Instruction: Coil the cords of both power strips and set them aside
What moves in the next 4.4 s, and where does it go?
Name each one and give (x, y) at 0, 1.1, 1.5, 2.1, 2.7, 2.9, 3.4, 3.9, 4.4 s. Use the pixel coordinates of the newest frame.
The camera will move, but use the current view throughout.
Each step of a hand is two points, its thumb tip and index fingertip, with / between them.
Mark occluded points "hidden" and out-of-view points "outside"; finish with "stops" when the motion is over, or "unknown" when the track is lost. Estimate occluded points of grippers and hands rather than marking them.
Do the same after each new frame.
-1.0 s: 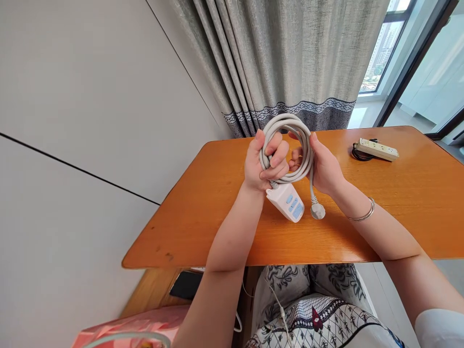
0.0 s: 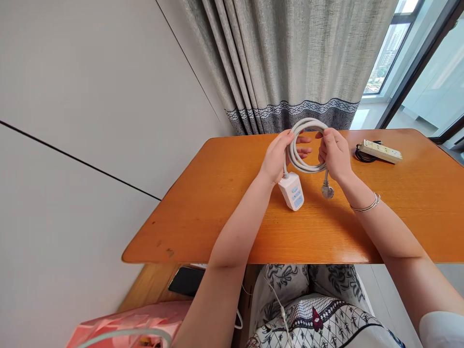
white and blue power strip with grey cord: (292, 189) (295, 182) (293, 184) (289, 189) (291, 189) (291, 188) (290, 184) (285, 181) (282, 180)
left hand: (296, 128)/(302, 129) (278, 113)/(280, 131) (291, 124)/(294, 126) (297, 131)/(298, 134) (300, 124)/(299, 121) (299, 124)/(296, 121) (291, 121)/(290, 119) (271, 109)/(273, 111) (273, 111)/(273, 110)
right hand: (328, 126)/(317, 140) (316, 129)/(299, 141) (326, 127)/(312, 139) (318, 134)/(308, 145) (316, 134)/(306, 144) (317, 134)/(305, 144) (312, 141)/(308, 126) (301, 161)/(308, 146) (297, 189)/(280, 175)

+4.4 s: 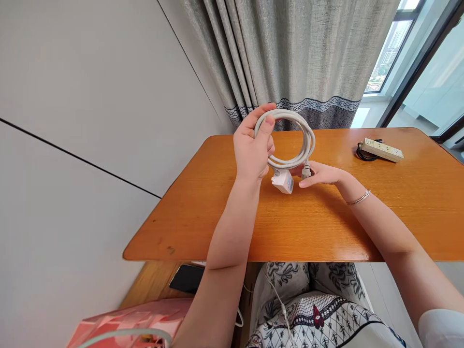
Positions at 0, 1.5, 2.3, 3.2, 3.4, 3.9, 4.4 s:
white and blue power strip with grey cord: (283, 179) (283, 170) (293, 152) (306, 145) (308, 143) (318, 143) (315, 143)
left hand: (275, 108)/(275, 108) (254, 111)/(250, 103) unknown
right hand: (298, 187)/(281, 174) (292, 176)/(296, 149) (307, 159)/(309, 115) (318, 125)/(300, 135) (322, 124)/(306, 132) (333, 122)/(317, 131) (322, 123)/(310, 134)

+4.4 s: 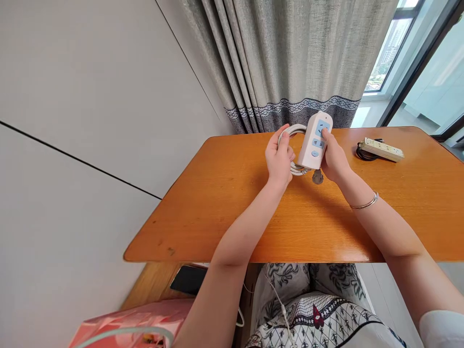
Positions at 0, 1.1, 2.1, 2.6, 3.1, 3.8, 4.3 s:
white and blue power strip with grey cord: (315, 143) (307, 151) (302, 152) (368, 179) (390, 180) stops
left hand: (285, 126)/(290, 124) (311, 147)/(302, 139) (306, 144)/(299, 142) (315, 160)/(309, 148) (319, 174)/(317, 164) (318, 180)/(317, 171) (319, 185)/(319, 177)
right hand: (322, 123)/(309, 134) (306, 134)/(305, 140) (299, 150)/(300, 147) (364, 171)/(364, 177) (389, 173)/(390, 175) (392, 166)/(392, 161) (404, 161)/(397, 164)

